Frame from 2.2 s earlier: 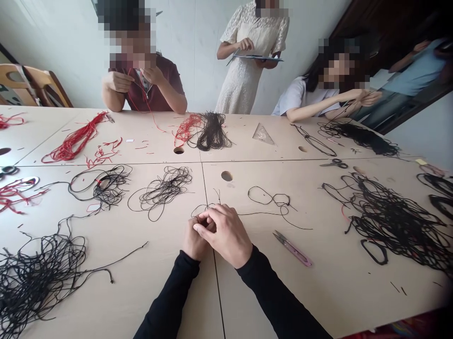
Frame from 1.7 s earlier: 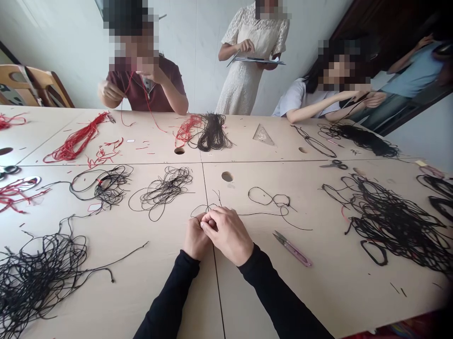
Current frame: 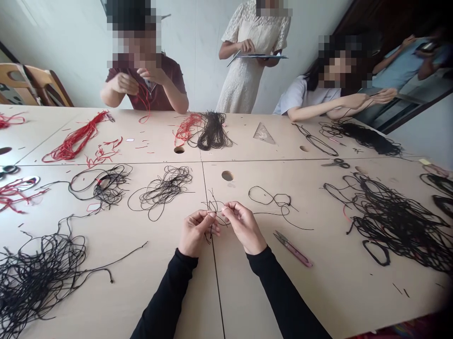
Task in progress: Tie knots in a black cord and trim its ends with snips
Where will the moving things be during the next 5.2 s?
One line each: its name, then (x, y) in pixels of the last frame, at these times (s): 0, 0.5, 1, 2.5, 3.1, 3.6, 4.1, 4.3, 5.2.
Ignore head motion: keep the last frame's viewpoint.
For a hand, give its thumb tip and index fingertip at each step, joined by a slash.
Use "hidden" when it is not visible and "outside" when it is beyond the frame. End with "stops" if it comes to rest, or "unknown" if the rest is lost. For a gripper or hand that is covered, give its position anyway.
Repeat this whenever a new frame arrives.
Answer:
left hand: (216, 213)/(215, 217) (221, 217)/(218, 216) (219, 214)/(216, 216) (212, 209)/(210, 215) (214, 210)/(211, 213) (215, 211)/(204, 210) (213, 211)/(202, 213) (214, 211)/(202, 211) (216, 212)/(211, 209)
right hand: (222, 206)/(223, 211) (220, 208)/(220, 214) (218, 210)/(218, 216) (221, 221)/(221, 216) (215, 209)/(215, 216) (214, 212)/(213, 213) (218, 208)/(215, 209) stops

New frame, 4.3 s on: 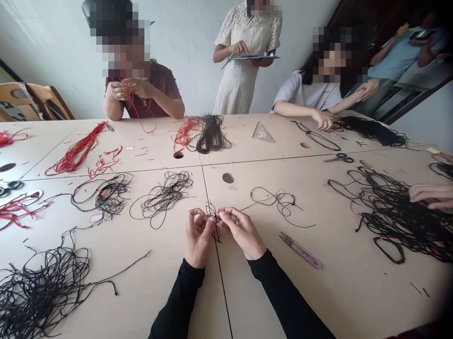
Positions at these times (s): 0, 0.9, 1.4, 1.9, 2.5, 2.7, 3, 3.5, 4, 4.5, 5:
left hand: (216, 216)/(204, 217) (218, 217)/(213, 213) (220, 218)/(216, 213) (214, 214)/(213, 217) (203, 211)/(202, 215) (204, 211)/(203, 215) (200, 210)/(201, 215) (212, 214)/(211, 218) stops
right hand: (220, 212)/(217, 214) (219, 215)/(218, 214) (218, 214)/(216, 217) (218, 221)/(212, 213) (232, 211)/(230, 205) (215, 217)/(210, 215) (217, 214)/(215, 221) stops

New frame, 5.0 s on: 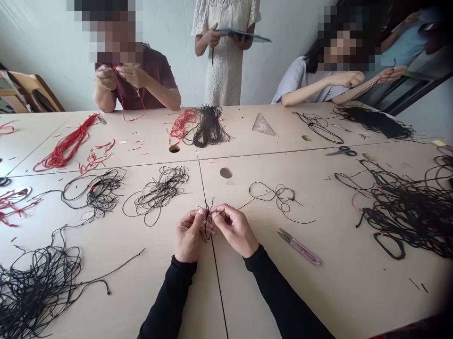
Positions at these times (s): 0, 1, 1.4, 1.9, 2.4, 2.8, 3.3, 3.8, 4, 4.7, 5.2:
left hand: (205, 210)/(208, 214) (211, 212)/(210, 213) (214, 213)/(213, 224) (210, 213)/(209, 221) (213, 213)/(213, 217) (211, 212)/(209, 221) (215, 215)/(211, 225) (207, 212)/(206, 217) (208, 212)/(207, 217) (206, 214)/(200, 223) (205, 212)/(201, 219)
right hand: (213, 214)/(211, 218) (233, 200)/(228, 202) (210, 206)/(208, 212) (216, 203)/(213, 205) (214, 212)/(214, 216) (213, 213)/(210, 215) (207, 214)/(207, 217) (213, 206)/(217, 215) (212, 206)/(213, 221) (212, 214)/(204, 212) (212, 217)/(209, 220)

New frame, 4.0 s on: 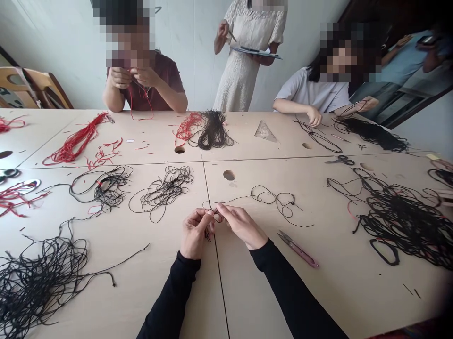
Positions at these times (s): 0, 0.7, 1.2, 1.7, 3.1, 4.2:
left hand: (213, 211)/(212, 216) (211, 212)/(204, 221) (211, 211)/(206, 217) (214, 212)/(214, 214) (195, 205)/(191, 209) (216, 212)/(213, 214)
right hand: (218, 204)/(217, 220) (217, 212)/(209, 211) (217, 215)/(214, 218) (218, 213)/(216, 222) (223, 212)/(225, 219) (221, 209)/(219, 212)

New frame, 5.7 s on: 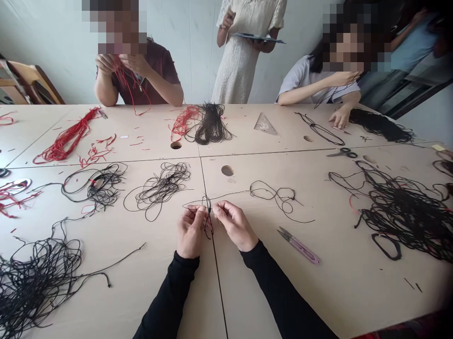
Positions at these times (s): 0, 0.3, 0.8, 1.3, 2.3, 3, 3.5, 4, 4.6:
left hand: (205, 206)/(204, 211) (211, 208)/(209, 210) (208, 208)/(207, 212) (210, 206)/(209, 212) (212, 208)/(210, 212) (208, 206)/(211, 213) (205, 205)/(208, 212) (209, 206)/(207, 211) (215, 214)/(210, 224)
right hand: (215, 207)/(215, 215) (216, 207)/(215, 214) (215, 209)/(214, 215) (215, 208)/(215, 215) (215, 210)/(215, 215) (216, 209)/(216, 216) (215, 210)/(215, 217) (217, 210)/(216, 214) (209, 210)/(206, 213)

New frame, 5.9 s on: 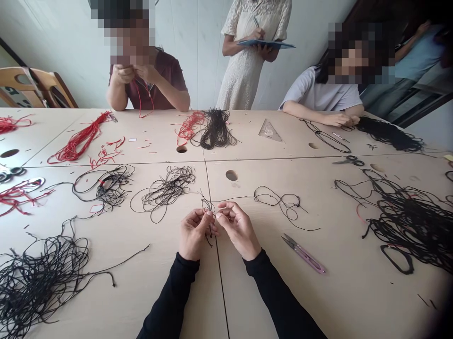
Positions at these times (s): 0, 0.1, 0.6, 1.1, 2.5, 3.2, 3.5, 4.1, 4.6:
left hand: (213, 212)/(211, 215) (212, 211)/(209, 214) (218, 213)/(214, 217) (219, 213)/(214, 215) (220, 215)/(211, 217) (219, 213)/(214, 215) (217, 212)/(214, 214) (209, 209)/(206, 212) (204, 207)/(202, 211)
right hand: (218, 213)/(219, 208) (216, 214)/(217, 210) (219, 212)/(217, 214) (221, 210)/(219, 211) (221, 213)/(218, 207) (220, 213)/(218, 208) (219, 210)/(214, 206) (225, 207)/(222, 209) (231, 204)/(230, 206)

